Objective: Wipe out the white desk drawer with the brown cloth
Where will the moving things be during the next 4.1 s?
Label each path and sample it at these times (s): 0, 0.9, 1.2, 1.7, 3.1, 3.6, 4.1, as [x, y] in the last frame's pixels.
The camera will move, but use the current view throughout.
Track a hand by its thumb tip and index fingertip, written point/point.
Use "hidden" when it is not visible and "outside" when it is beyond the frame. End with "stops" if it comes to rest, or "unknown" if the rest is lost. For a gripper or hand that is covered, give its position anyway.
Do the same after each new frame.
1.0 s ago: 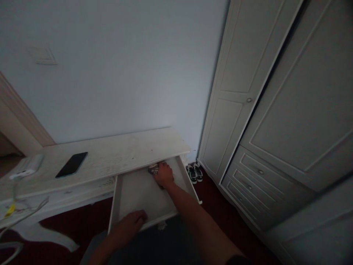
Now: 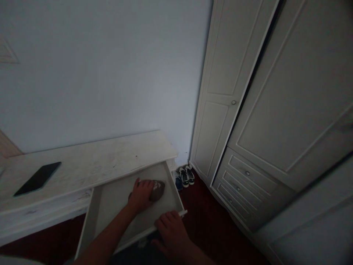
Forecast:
brown patterned cloth: [153, 191] [142, 222] [121, 198] [156, 194] [72, 232] [87, 220] outside
left hand: [152, 199]/[155, 184] [136, 235]/[147, 217] [114, 211]/[122, 191] [158, 203]/[158, 189] [82, 220]/[91, 221] [87, 201]/[83, 200] outside/[51, 260]
right hand: [150, 246]/[154, 229] [154, 240]/[155, 232] [158, 233]/[153, 226] [157, 231]/[153, 227] stops

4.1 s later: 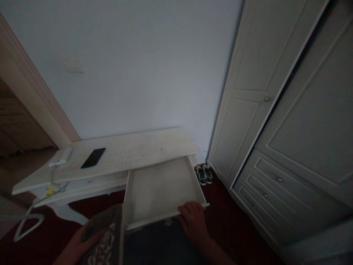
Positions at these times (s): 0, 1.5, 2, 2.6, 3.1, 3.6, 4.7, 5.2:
brown patterned cloth: [105, 236] [147, 216] [148, 215] [149, 215] [152, 207] [150, 204] [165, 203] [177, 199]
left hand: [107, 224]/[105, 216] [159, 215]/[155, 204] unknown
right hand: [178, 214]/[178, 210] [177, 214]/[177, 210] [177, 215]/[178, 210] [177, 214]/[177, 210] [167, 207]/[171, 186] [155, 215]/[149, 198] [170, 210]/[166, 197] [180, 209]/[176, 192]

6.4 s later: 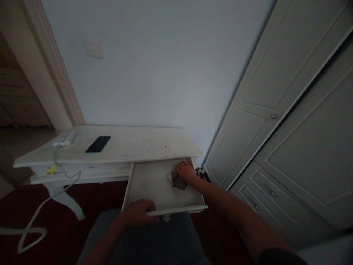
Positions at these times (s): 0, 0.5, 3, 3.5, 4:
brown patterned cloth: [179, 180] [179, 180] [197, 167] [202, 182] [202, 184]
right hand: [179, 172]/[176, 170] [177, 177]/[174, 175] [193, 165]/[193, 167] [199, 177]/[197, 175] [193, 180]/[192, 183]

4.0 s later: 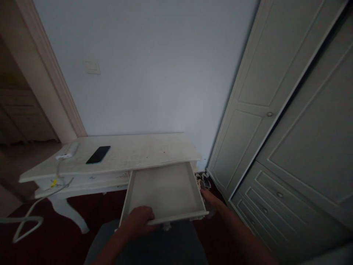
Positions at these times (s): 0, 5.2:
brown patterned cloth: [203, 189] [145, 231]
left hand: [157, 227]/[152, 226] [127, 216]/[139, 200]
right hand: [194, 186]/[194, 188] [149, 249]/[146, 218]

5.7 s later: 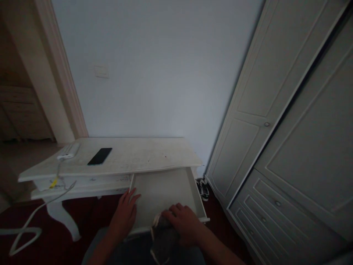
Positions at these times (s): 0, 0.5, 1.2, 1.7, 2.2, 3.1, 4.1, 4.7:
brown patterned cloth: [164, 237] [156, 239] [131, 238] [159, 236] [122, 242] [117, 245] [127, 241] [135, 239]
left hand: [133, 204]/[140, 196] [130, 207]/[138, 197] [129, 201]/[136, 191] [129, 197]/[140, 186] [132, 193]/[140, 187] [131, 196]/[139, 190] stops
right hand: [175, 245]/[161, 215] [169, 236]/[158, 219] [143, 242]/[140, 221] [166, 235]/[163, 218] [129, 242]/[128, 230] [125, 246]/[125, 227] [136, 243]/[134, 226] [144, 242]/[141, 225]

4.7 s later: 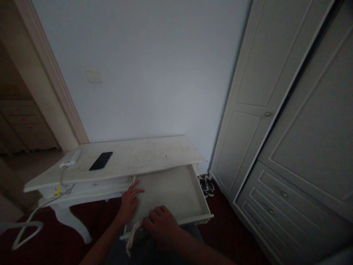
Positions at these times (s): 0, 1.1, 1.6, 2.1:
brown patterned cloth: [140, 239] [156, 233] [165, 235] [175, 232]
right hand: [150, 241]/[146, 225] [165, 238]/[159, 221] [175, 238]/[165, 218] [183, 235]/[174, 216]

